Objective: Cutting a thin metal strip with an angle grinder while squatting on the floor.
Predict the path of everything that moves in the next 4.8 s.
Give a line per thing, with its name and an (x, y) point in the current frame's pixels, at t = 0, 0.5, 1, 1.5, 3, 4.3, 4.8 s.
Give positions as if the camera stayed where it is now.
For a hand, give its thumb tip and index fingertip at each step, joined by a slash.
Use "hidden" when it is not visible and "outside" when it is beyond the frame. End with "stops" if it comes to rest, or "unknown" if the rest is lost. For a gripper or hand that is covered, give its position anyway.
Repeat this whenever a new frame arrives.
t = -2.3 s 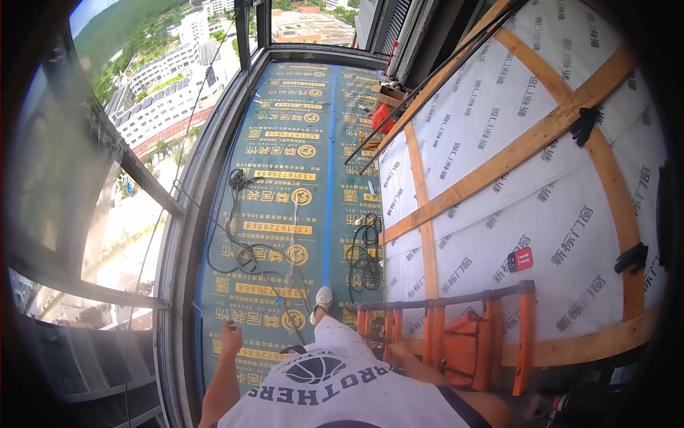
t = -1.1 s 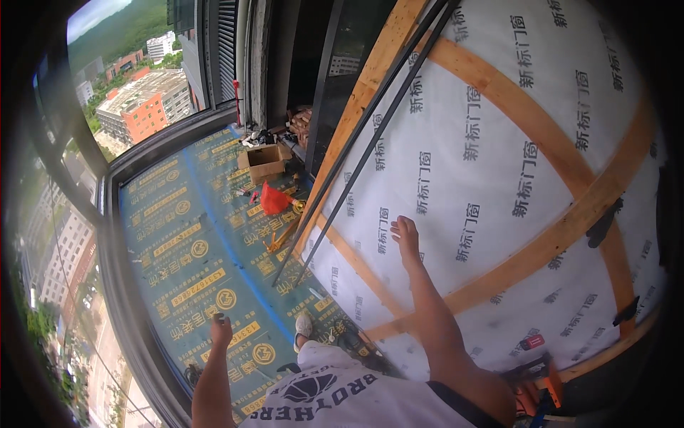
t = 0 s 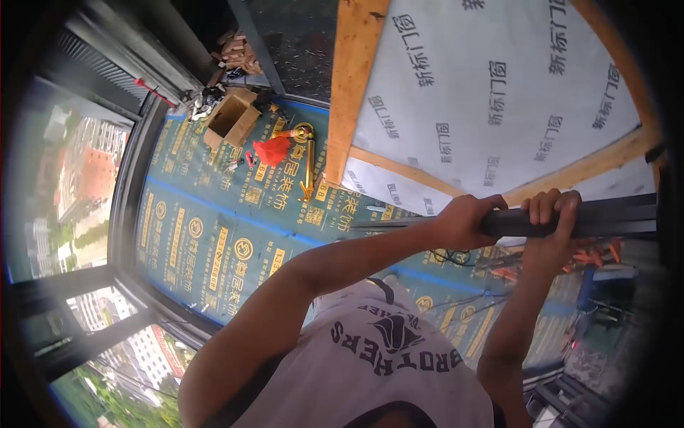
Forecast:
long dark metal strip: (508, 223) (559, 356) (527, 404) (544, 389) (619, 284) (585, 201) (550, 203)
long dark metal strip: (508, 217) (567, 356) (539, 402) (554, 387) (619, 283) (584, 200) (549, 203)
left hand: (492, 239)/(498, 211) (532, 354)/(538, 344) (509, 385)/(533, 376) (529, 322)/(535, 314) (610, 273)/(608, 270) (581, 236)/(577, 235) (559, 236)/(555, 236)
right hand: (571, 197)/(558, 211) (592, 371)/(592, 357) outside outside (635, 285)/(632, 286) (591, 194)/(588, 193) (568, 191)/(567, 186)

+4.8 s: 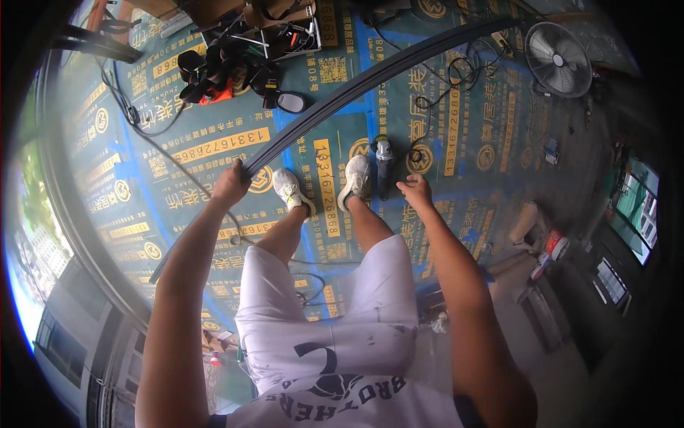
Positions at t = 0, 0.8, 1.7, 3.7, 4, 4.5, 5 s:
long dark metal strip: (321, 113) (296, 81) (303, 76) (179, 120) (235, 116) (289, 121) (316, 113)
long dark metal strip: (318, 109) (293, 78) (301, 73) (281, 91) stops
angle grinder with green disc: (384, 166) (383, 162) (372, 146) stops
left hand: (247, 179)/(240, 162) (257, 118)/(248, 104) (238, 130)/(238, 124) (93, 339)/(91, 334) (116, 266)/(115, 259) (184, 183)/(176, 185) (322, 119)/(322, 109)
right hand: (394, 184)/(404, 179) (380, 173)/(391, 165) (363, 61)/(365, 60) (240, 109)/(223, 85) (291, 89)/(295, 75) (339, 98)/(344, 87) (341, 110)/(338, 96)

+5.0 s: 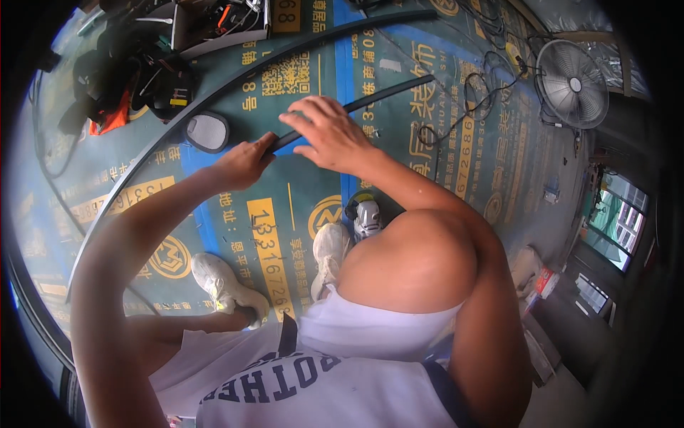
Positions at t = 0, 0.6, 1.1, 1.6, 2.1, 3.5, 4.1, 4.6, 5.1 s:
long dark metal strip: (262, 151) (229, 168) (220, 178) (175, 209) (173, 214) (190, 206) stops
angle grinder with green disc: (367, 218) (370, 226) (396, 219) (390, 221) (395, 212) (350, 166) (350, 165) (348, 164) (357, 170)
left hand: (271, 162)/(272, 144) (253, 163)/(259, 145) (289, 143)/(284, 136) (281, 142)/(275, 140) (282, 140)/(275, 139) (284, 156)/(275, 152) stops
right hand: (305, 147)/(302, 119) (372, 267)/(384, 246) (393, 274)/(384, 259) (401, 264)/(389, 267) (391, 216)/(389, 205) (353, 182)/(364, 165) (353, 182)/(363, 164) (354, 181)/(363, 163) (359, 188)/(366, 167)

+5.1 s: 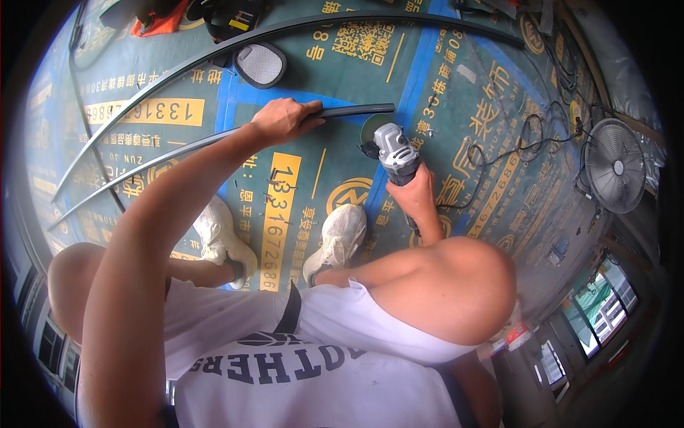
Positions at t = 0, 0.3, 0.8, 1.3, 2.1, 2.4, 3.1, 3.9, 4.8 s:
long dark metal strip: (208, 139) (208, 142) (206, 144) (203, 144) (203, 145) (204, 146) (203, 145) (218, 135) (263, 136)
angle grinder with green disc: (398, 158) (408, 177) (410, 173) (412, 171) (408, 170) (402, 170) (407, 168) (421, 189) (394, 187)
left hand: (322, 121)/(314, 114) (320, 122)/(313, 115) (320, 122)/(313, 116) (321, 123)/(313, 116) (322, 123)/(315, 115) (322, 122)/(315, 115) (323, 123)/(316, 115) (226, 141)/(225, 125) (315, 135)/(310, 124)
right hand: (390, 177)/(404, 159) (398, 192)/(393, 176) (403, 182)/(395, 166) (406, 182)/(396, 165) (401, 181)/(392, 163) (399, 179)/(389, 161) (403, 177)/(393, 161) (411, 206)/(403, 183) (380, 207)/(398, 190)

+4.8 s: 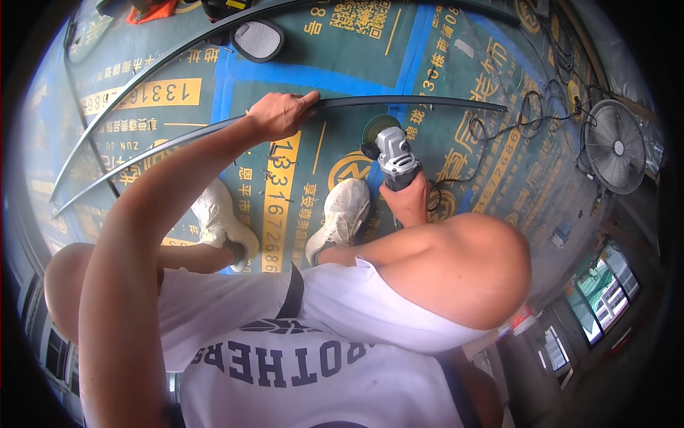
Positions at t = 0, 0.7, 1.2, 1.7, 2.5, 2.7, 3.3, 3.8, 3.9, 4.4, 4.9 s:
angle grinder with green disc: (397, 160) (384, 144) (383, 144) (383, 145) (383, 156) (392, 174) (401, 163) (402, 160) (398, 161) stops
right hand: (384, 182)/(401, 164) (376, 165)/(395, 150) (375, 165)/(396, 148) (376, 165)/(396, 147) (377, 172)/(391, 153) (382, 185)/(382, 167) (397, 172)/(388, 156) (398, 172)/(388, 155) (395, 172)/(385, 156) (388, 168)/(381, 153) (389, 171)/(381, 156)

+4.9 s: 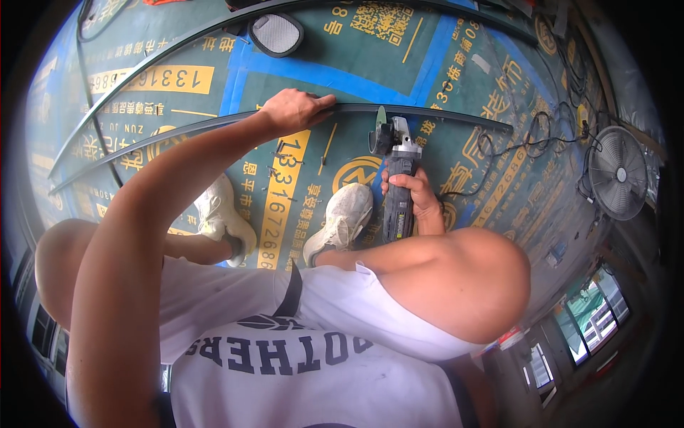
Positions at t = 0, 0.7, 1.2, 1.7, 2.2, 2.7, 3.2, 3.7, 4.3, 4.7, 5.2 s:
long dark metal strip: (267, 111) (291, 111) (315, 121) (308, 105) (310, 105) (310, 106) (311, 105) (311, 105) (309, 110) (307, 111) (304, 111)
angle grinder with green disc: (400, 169) (405, 184) (447, 189) (394, 168) (394, 154) (394, 155) (394, 155) (394, 155) (408, 183) (412, 179) (413, 176)
left hand: (328, 115)/(324, 104) (251, 119)/(253, 109) (318, 122)/(321, 113) (332, 112)/(326, 103) stops
right hand: (394, 180)/(388, 163) (398, 205)/(388, 179) (434, 207)/(431, 177) (385, 188)/(404, 171) (385, 176)/(406, 163) (383, 174)/(406, 159) (382, 174)/(406, 159) (384, 173)/(407, 159) (400, 196)/(396, 181) (406, 189)/(399, 171) (406, 188)/(399, 169)

